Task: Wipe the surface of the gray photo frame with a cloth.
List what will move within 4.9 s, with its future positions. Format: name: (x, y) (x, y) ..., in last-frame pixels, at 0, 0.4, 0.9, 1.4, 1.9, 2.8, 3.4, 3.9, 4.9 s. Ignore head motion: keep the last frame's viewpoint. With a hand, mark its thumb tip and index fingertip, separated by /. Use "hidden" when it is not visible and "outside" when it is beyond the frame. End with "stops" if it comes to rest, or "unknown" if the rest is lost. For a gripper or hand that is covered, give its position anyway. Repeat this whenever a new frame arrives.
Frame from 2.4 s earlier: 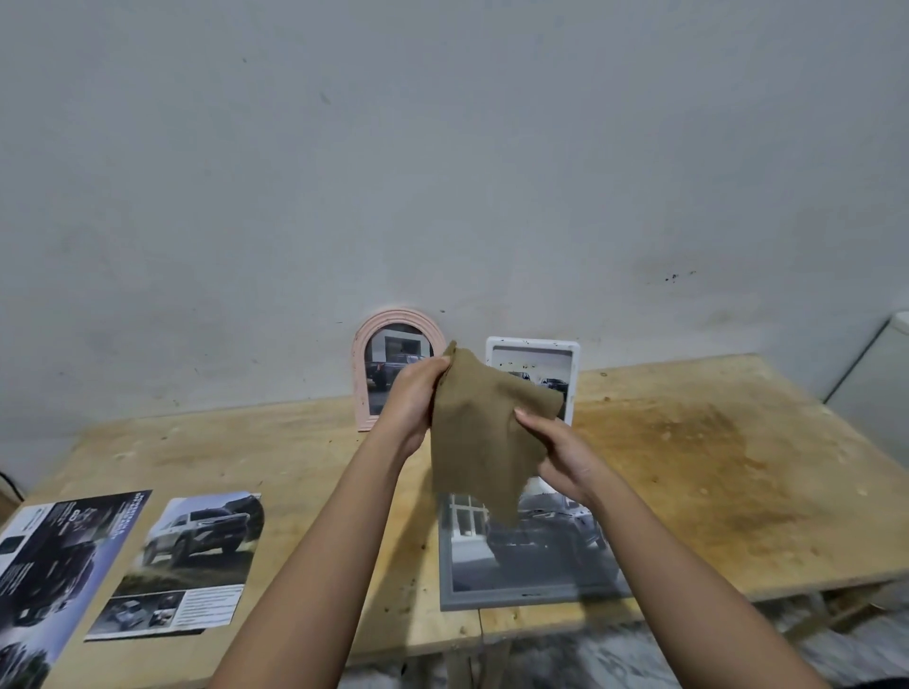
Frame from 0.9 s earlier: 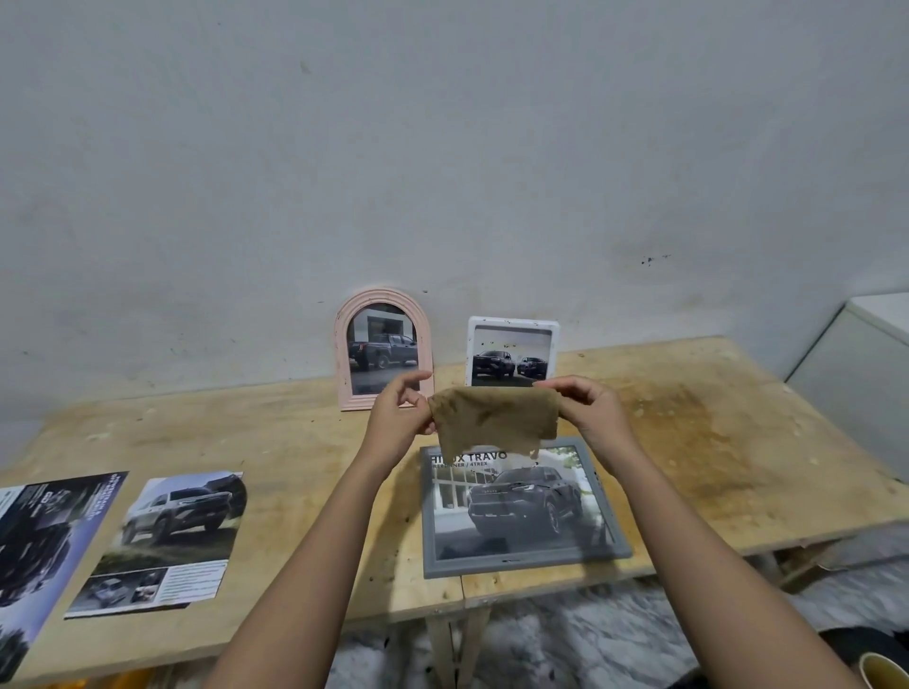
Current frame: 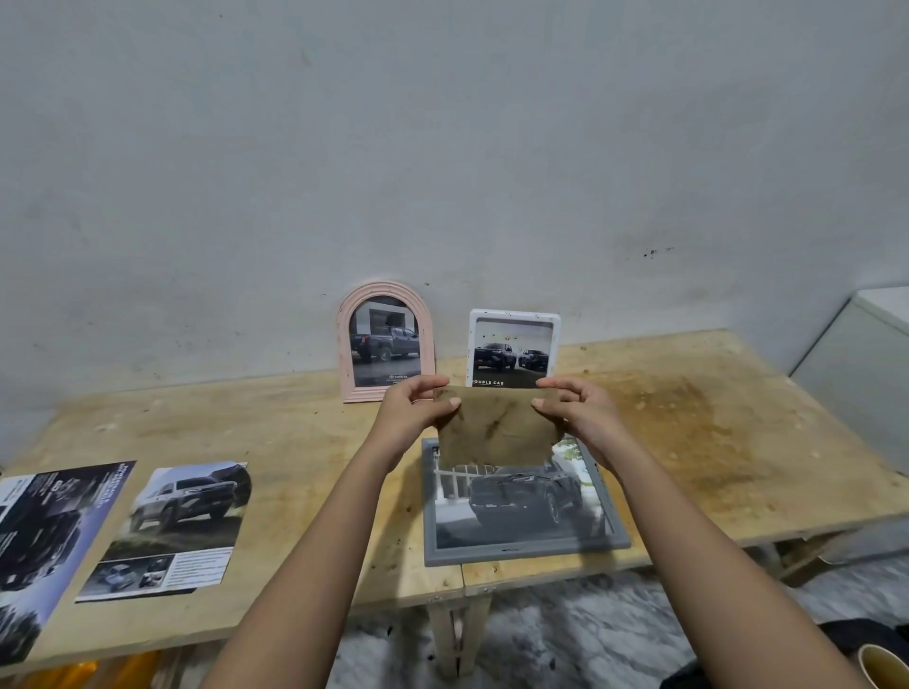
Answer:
brown cloth: (494, 426) (493, 435) (503, 422) (525, 428) (516, 444) (439, 481) (426, 449) (479, 426) (455, 434)
left hand: (455, 401)/(449, 383) (454, 412)/(451, 407) (458, 374)/(466, 374) (497, 364)/(500, 359) (480, 360)/(477, 360) (430, 541)/(430, 538) (430, 545)/(426, 541) (429, 523)/(413, 515) (430, 474)/(419, 454)
right hand: (533, 406)/(536, 387) (526, 416)/(533, 410) (552, 376)/(539, 393) (531, 390)/(503, 406) (535, 406)/(500, 420) (442, 507)/(420, 504) (432, 470)/(411, 468) (484, 395)/(476, 397) (465, 441)/(452, 434)

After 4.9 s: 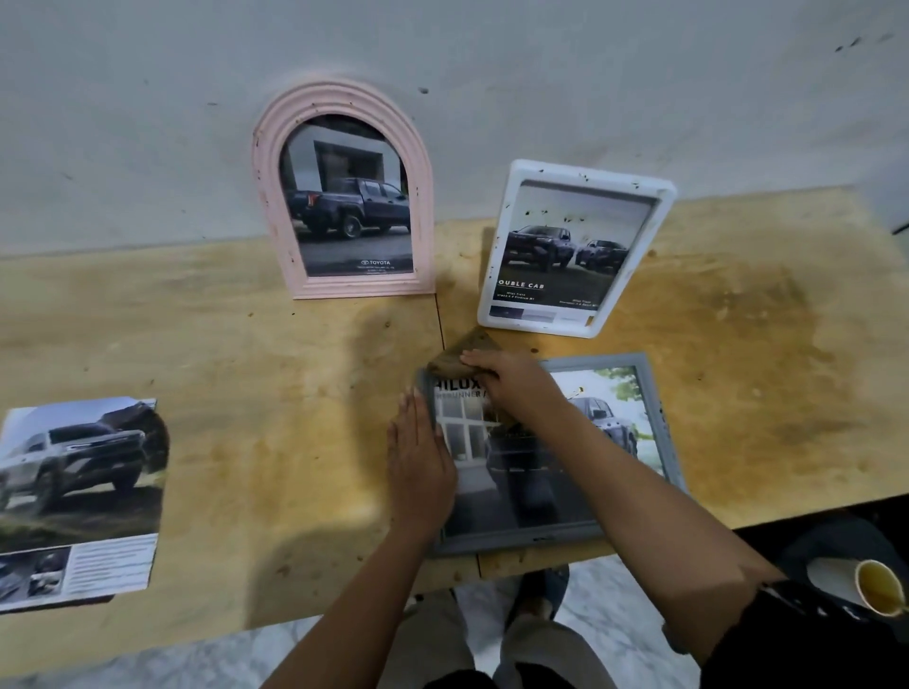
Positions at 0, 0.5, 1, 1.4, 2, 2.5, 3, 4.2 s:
brown cloth: (466, 361) (527, 361) (609, 349) (636, 370) (659, 411) (670, 472) (636, 513) (653, 522)
right hand: (480, 373)/(461, 358) (552, 370)/(531, 354) (636, 379)/(601, 347) (667, 392)/(633, 360) (679, 440)/(651, 413) (687, 509)/(671, 492) (649, 540)/(638, 522) (703, 510)/(676, 487)

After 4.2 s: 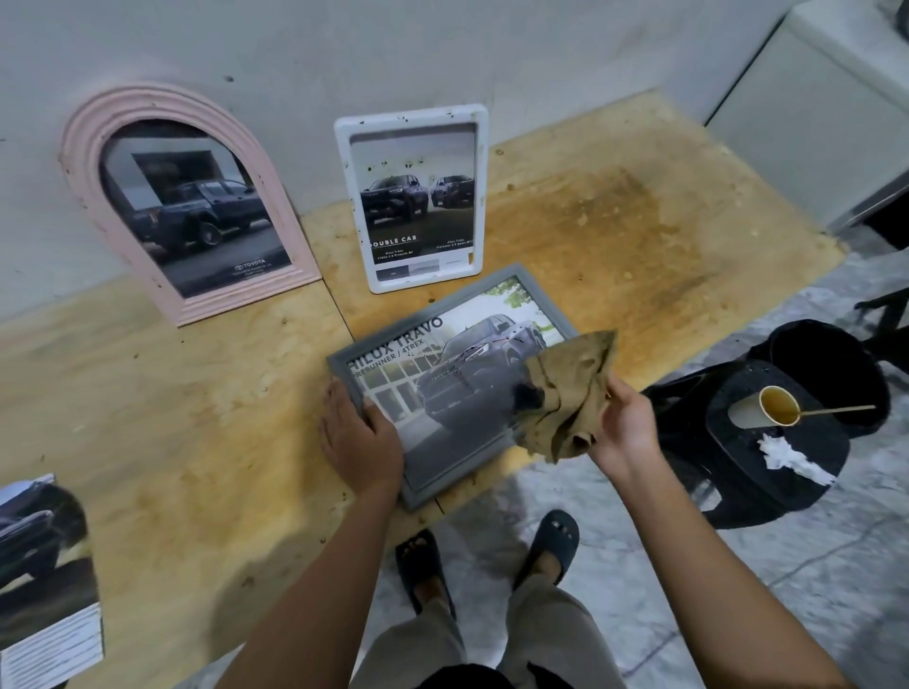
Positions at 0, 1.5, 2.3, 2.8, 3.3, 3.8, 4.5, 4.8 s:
brown cloth: (565, 396) (495, 321) (424, 336) (433, 371) (476, 382) (513, 336) (518, 315) (458, 335)
right hand: (599, 370)/(573, 360) (469, 343)/(472, 310) (423, 371)/(396, 349) (443, 403)/(414, 399) (493, 404)/(466, 406) (535, 366)/(501, 343) (513, 332)/(516, 309) (461, 360)/(448, 334)

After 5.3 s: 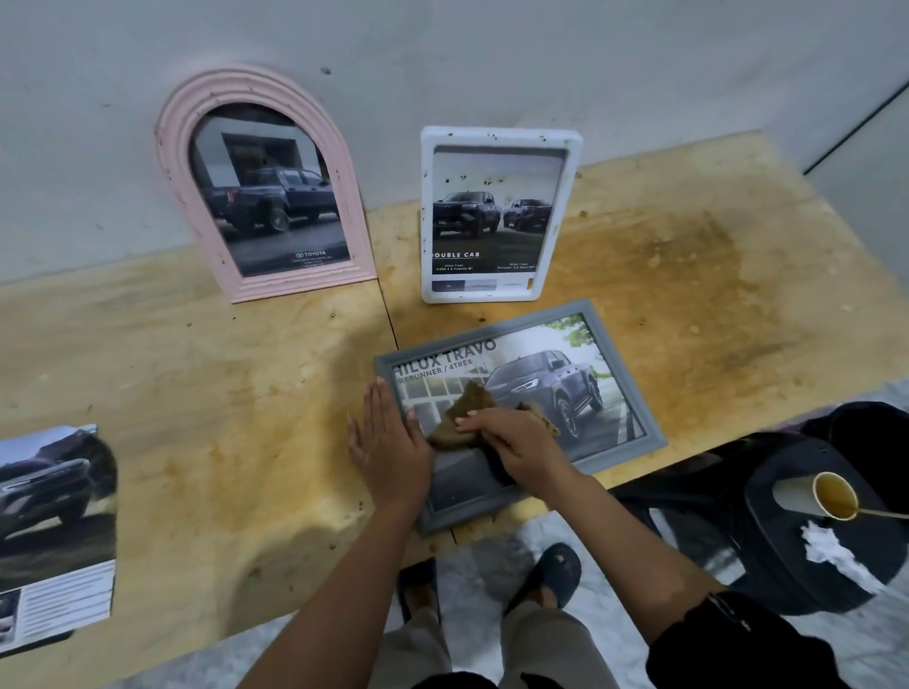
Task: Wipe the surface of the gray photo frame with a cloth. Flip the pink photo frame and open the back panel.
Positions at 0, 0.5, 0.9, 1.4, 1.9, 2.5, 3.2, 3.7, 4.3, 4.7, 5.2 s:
brown cloth: (469, 412) (568, 417) (670, 341) (666, 348) stops
gray photo frame: (516, 412) (516, 412) (516, 412) (524, 413) (502, 433) (221, 381) outside outside outside stops
left hand: (406, 412)/(378, 381) (406, 413)/(379, 384) (411, 405)/(382, 375) (412, 440)/(389, 411) (379, 462)/(376, 442) (4, 466)/outside outside outside outside (75, 214)/(87, 200) (154, 174)/(175, 169)
right hand: (487, 431)/(462, 426) (587, 403)/(567, 406) (671, 358)/(664, 330) (632, 389)/(630, 380) (600, 386)/(608, 393) (357, 316)/(371, 300) (114, 223)/(135, 213) (113, 194)/(139, 190) (122, 193)/(132, 171) (279, 171)/(282, 168) (361, 206)/(364, 180)

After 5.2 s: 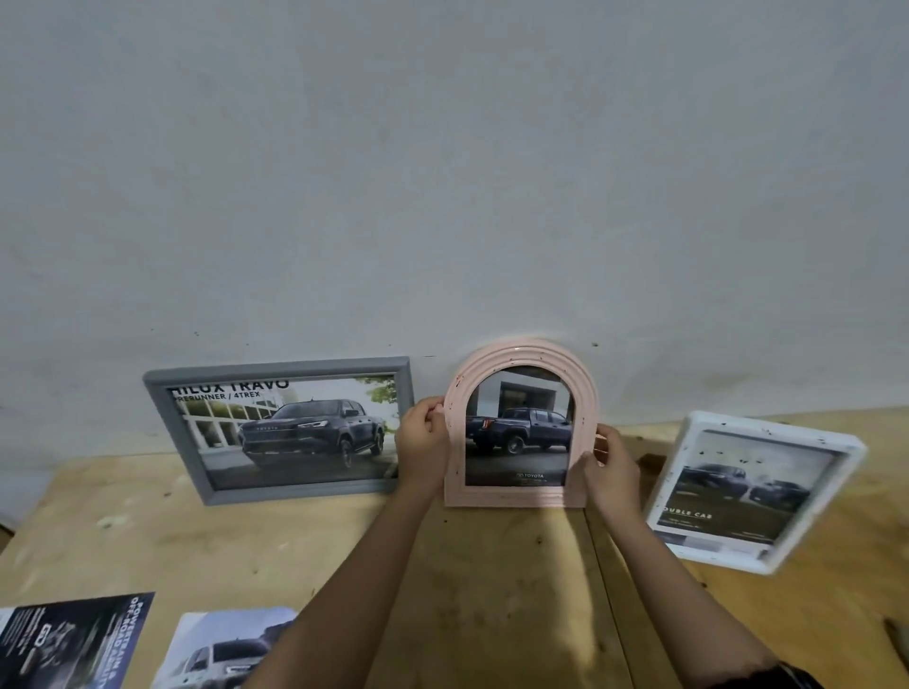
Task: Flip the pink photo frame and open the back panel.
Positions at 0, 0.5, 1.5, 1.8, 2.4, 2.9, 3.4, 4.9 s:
pink arched photo frame: (520, 425) (517, 441) (560, 676) (556, 683) outside stops
brown arched back panel: hidden hidden (561, 681) (558, 687) outside outside outside outside
arched truck picture sheet with white back: (520, 428) (516, 447) hidden hidden hidden hidden hidden hidden
left hand: (435, 408)/(445, 401) (420, 423)/(431, 421) (495, 575)/(496, 555) (502, 584)/(495, 552) outside outside outside outside
right hand: (591, 452)/(592, 426) (592, 470)/(592, 456) outside outside outside/(478, 666) (495, 688)/(433, 676) outside (461, 679)/(427, 679)

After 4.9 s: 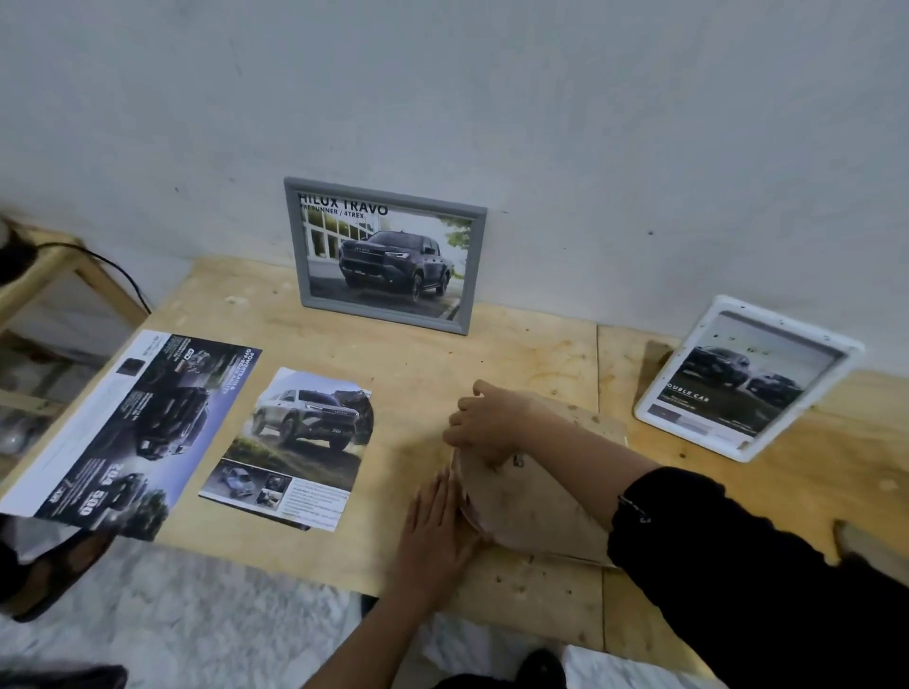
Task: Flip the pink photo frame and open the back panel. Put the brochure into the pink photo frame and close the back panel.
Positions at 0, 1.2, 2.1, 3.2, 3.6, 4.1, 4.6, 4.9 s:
brown arched back panel: (540, 483) (708, 511) (754, 591) (731, 597) stops
arched truck picture sheet with white back: hidden (565, 513) (565, 513) (533, 522) (555, 532) (570, 523) (558, 480) (521, 462)
left hand: (485, 522)/(454, 481) (489, 512)/(459, 464) (472, 538)/(445, 492) (467, 541)/(436, 487) (463, 540)/(434, 489) (464, 539)/(435, 486) (469, 542)/(441, 493) (426, 472)/(441, 476)
right hand: (477, 437)/(452, 433) (814, 489)/(808, 492) (773, 685)/outside (574, 557)/(606, 558) (617, 557)/(624, 573) (641, 557)/(638, 553) (596, 524)/(603, 504) (542, 490)/(539, 453)

